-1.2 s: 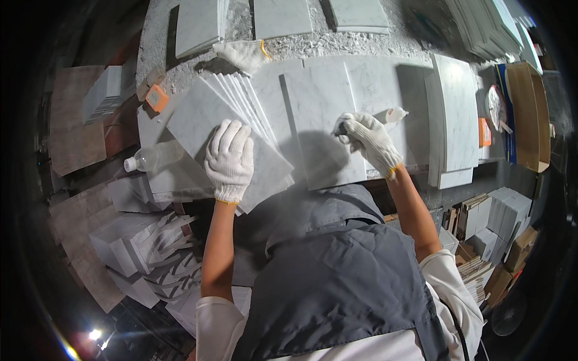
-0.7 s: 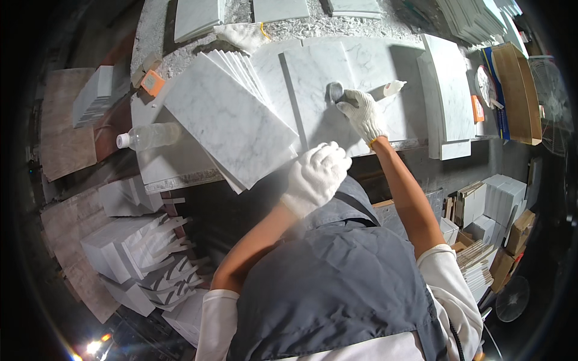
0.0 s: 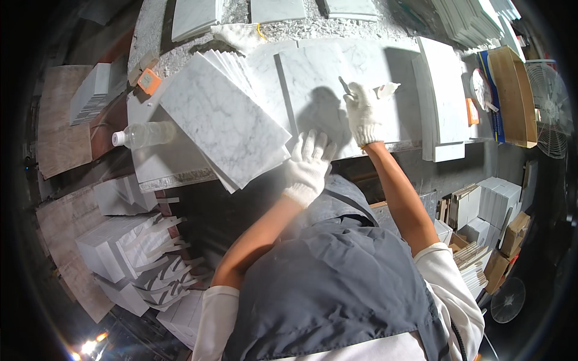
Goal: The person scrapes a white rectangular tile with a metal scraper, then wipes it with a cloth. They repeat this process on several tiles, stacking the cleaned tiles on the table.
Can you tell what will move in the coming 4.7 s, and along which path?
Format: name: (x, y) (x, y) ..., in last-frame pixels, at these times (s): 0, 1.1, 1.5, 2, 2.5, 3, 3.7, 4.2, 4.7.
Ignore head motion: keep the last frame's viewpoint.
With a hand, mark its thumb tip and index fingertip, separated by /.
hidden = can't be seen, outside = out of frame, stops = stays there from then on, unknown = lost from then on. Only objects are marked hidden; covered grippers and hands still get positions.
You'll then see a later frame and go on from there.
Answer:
small metal scraper: (346, 88) (322, 111) (322, 106) (321, 87) (312, 94) (310, 111) (308, 84) (381, 150) (357, 150)
left hand: (326, 168)/(328, 154) (320, 161)/(320, 142) (320, 160)/(321, 139) (324, 163)/(326, 147) (322, 163)/(325, 142) (322, 160)/(319, 146) (331, 167)/(326, 144) (314, 175)/(307, 170) (309, 163)/(306, 160)
right hand: (346, 95)/(346, 91) (325, 109)/(322, 105) (322, 111)/(323, 105) (327, 101)/(326, 94) (318, 102)/(319, 97) (316, 112)/(313, 113) (309, 90)/(312, 95) (377, 159)/(375, 148) (363, 159)/(360, 152)

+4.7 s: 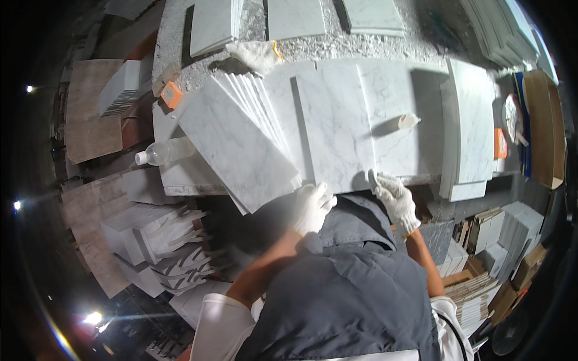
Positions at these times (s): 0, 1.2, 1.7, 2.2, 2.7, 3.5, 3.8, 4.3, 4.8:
white rectangular marble tile: (334, 128) (281, 87) (243, 140) (237, 134) (246, 129) (248, 124) (247, 123) (246, 124) (242, 128)
small metal scraper: (372, 179) (330, 138) (352, 130) (305, 134) (271, 147) (268, 152) (267, 151) stops
left hand: (323, 187)/(322, 183) (294, 182)/(285, 165) (261, 191)/(263, 188) (247, 177)/(253, 184) (246, 173)/(227, 167) (247, 168)/(229, 164) (245, 166)/(227, 164) (246, 167)/(227, 165) (241, 171)/(227, 167)
right hand: (377, 189)/(376, 180) (340, 152)/(328, 135) (360, 134)/(351, 132) (315, 140)/(303, 125) (273, 149)/(266, 137) (266, 157)/(259, 145) (268, 156)/(261, 144) (274, 154)/(267, 141) (273, 153)/(268, 142)

